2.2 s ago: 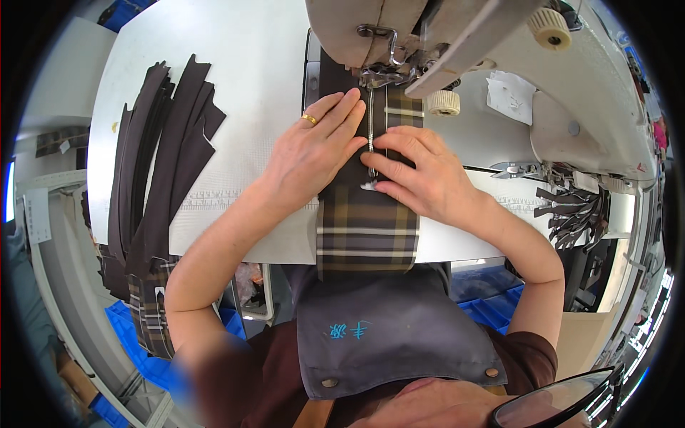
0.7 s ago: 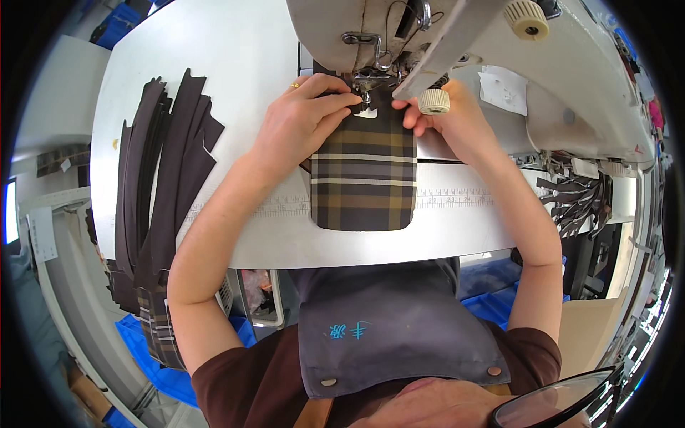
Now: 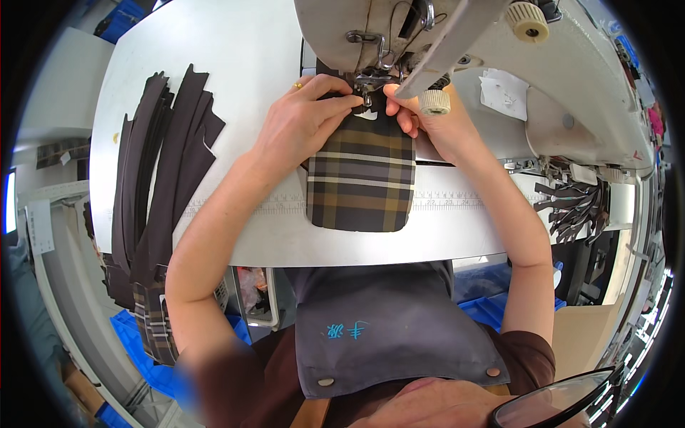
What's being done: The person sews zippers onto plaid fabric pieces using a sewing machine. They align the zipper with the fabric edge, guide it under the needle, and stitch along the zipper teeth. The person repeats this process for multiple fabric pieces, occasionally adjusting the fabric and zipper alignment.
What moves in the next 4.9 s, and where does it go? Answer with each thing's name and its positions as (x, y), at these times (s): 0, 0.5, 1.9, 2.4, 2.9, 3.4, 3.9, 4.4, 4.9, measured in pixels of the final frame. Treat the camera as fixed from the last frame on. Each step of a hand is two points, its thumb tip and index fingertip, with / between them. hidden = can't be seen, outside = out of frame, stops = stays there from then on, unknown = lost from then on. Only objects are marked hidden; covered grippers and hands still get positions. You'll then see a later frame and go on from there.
plaid fabric panel with zipper: (362, 144) (362, 145) (366, 134) (363, 134) (363, 145) (361, 148) (359, 138) (360, 135) (355, 129)
left hand: (343, 110)/(358, 99) (341, 110)/(355, 98) (348, 96)/(348, 91) (348, 95)/(349, 93) (343, 110)/(355, 102) (334, 116)/(353, 105) (334, 104)/(352, 95) (332, 105)/(350, 95) (326, 28)/(329, 21)
right hand: (389, 88)/(384, 98) (381, 112)/(380, 103) (370, 186)/(365, 173) (370, 193)/(363, 177) (387, 110)/(374, 96) (394, 125)/(368, 108) (393, 112)/(368, 98) (395, 116)/(369, 102) (398, 124)/(387, 106)

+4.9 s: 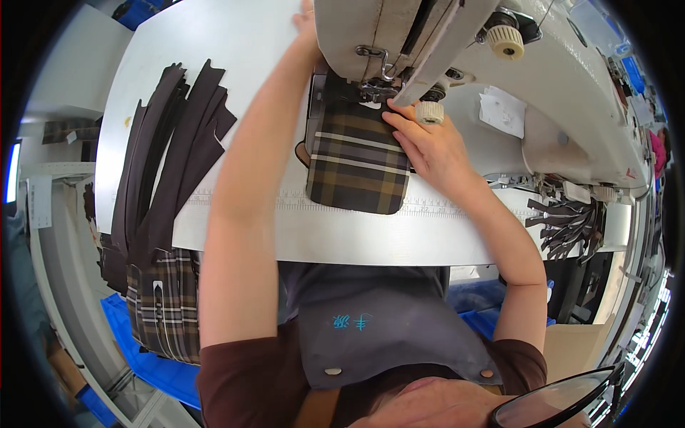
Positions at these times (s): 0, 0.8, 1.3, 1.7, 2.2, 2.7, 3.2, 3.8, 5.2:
plaid fabric panel with zipper: (358, 137) (243, 44) (304, 188) (323, 194) (374, 189) (376, 201) (370, 196) (365, 185) (364, 184)
left hand: (338, 38)/(342, 31) (185, 43)/(187, 26) (321, 327)/(344, 297) (320, 250)/(341, 185) (389, 270)/(391, 200) (369, 276)/(387, 220) (345, 144)/(353, 127) (341, 127)/(350, 112) (351, 138)/(357, 115)
right hand: (399, 134)/(390, 116) (394, 132)/(402, 103) (405, 87)/(412, 92) (352, 145)/(345, 112) (390, 141)/(385, 114) (397, 171)/(393, 166) (394, 162)/(387, 155) (392, 134)/(385, 124) (389, 132)/(381, 119)

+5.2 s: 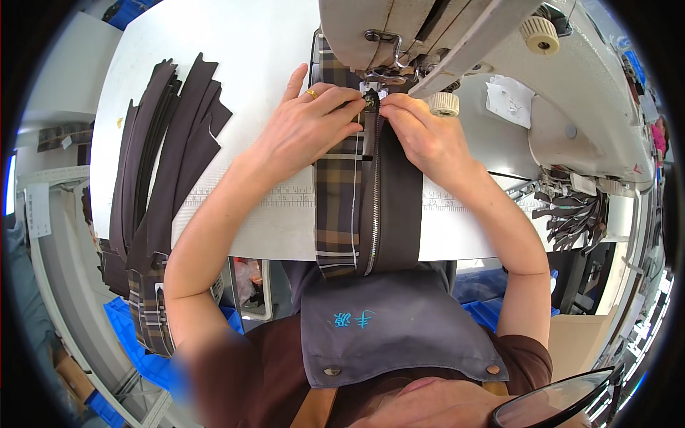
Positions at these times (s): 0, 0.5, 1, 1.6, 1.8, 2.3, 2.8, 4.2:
dark brown fabric strip: (177, 160) (177, 160) (177, 160) (177, 160) (177, 160) (177, 160) (177, 160) (179, 183)
left hand: (354, 128)/(360, 104) (356, 128)/(364, 104) (354, 128)/(355, 96) (356, 131)/(359, 102) (355, 131)/(358, 103) (353, 136)/(361, 109) (347, 203)/(358, 181) (205, 103)/(193, 101)
right hand: (394, 121)/(385, 108) (395, 124)/(386, 109) (392, 123)/(383, 108) (397, 122)/(388, 111) (394, 127)/(385, 112) (395, 126)/(392, 112) (380, 144)/(375, 120) (387, 139)/(377, 115)

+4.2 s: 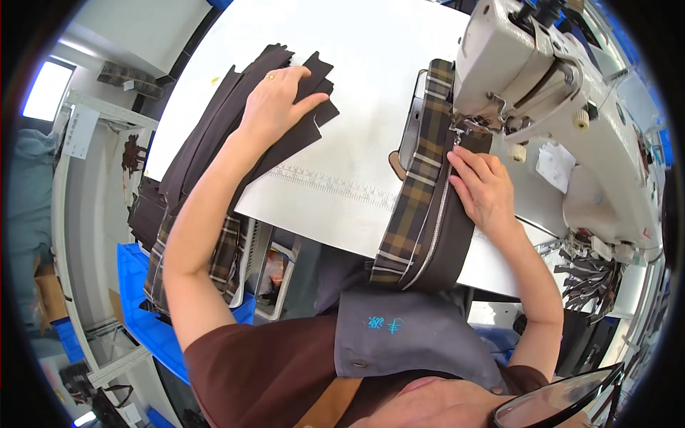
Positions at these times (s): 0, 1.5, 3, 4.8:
dark brown fabric strip: (257, 155) (337, 234) (414, 199) (417, 198)
left hand: (319, 93)/(307, 88) (323, 260)/(357, 221) (423, 147)/(446, 141) (408, 154)/(452, 145)
right hand: (456, 178)/(456, 155) (436, 204)/(455, 160) (432, 217)/(455, 165) unknown

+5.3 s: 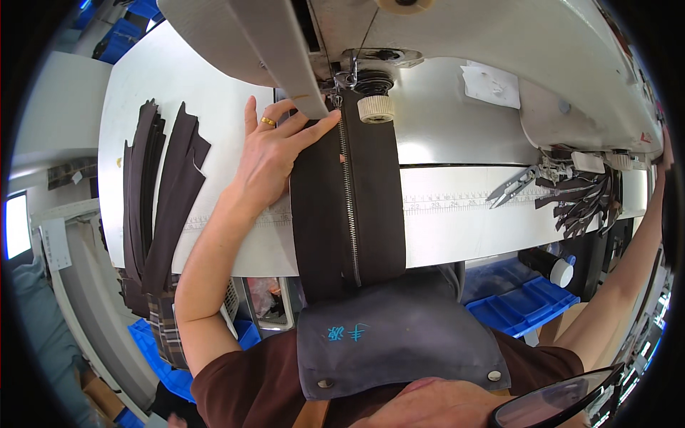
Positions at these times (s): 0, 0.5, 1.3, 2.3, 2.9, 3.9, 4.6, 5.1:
left hand: (304, 146)/(336, 113) (320, 153)/(331, 115) (321, 148)/(340, 111) (323, 146)/(341, 111) (296, 138)/(320, 115) (297, 148)/(337, 128) (298, 146)/(336, 127) (291, 138)/(333, 116)

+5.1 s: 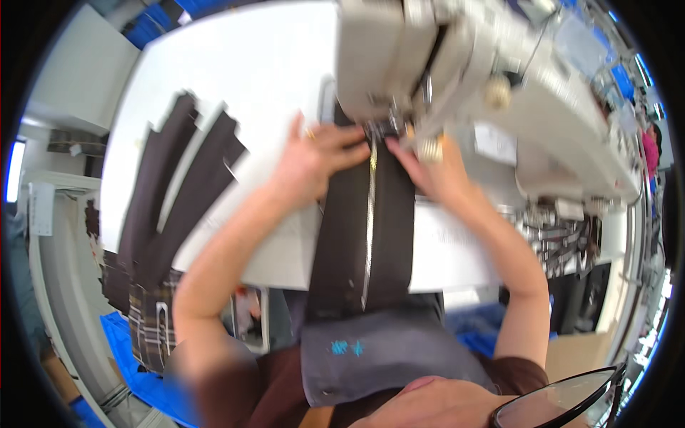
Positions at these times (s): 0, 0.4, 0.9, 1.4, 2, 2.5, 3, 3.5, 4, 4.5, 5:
left hand: (319, 163)/(360, 150) (323, 165)/(366, 151) (320, 169)/(370, 156) (319, 166)/(371, 154) (327, 269)/(333, 227) (343, 273)/(348, 252) (334, 277)/(347, 256) (340, 287)/(348, 273) (337, 287)/(346, 274) (337, 286)/(347, 273) (326, 270)/(356, 254)
right hand: (402, 158)/(403, 143) (386, 171)/(379, 144) (397, 164)/(383, 136) (398, 160)/(378, 137) (404, 292)/(383, 259) (400, 282)/(371, 255) (406, 290)/(384, 271) (377, 272)/(369, 240) (379, 285)/(369, 262) (376, 286)/(367, 264) (375, 290)/(363, 272)

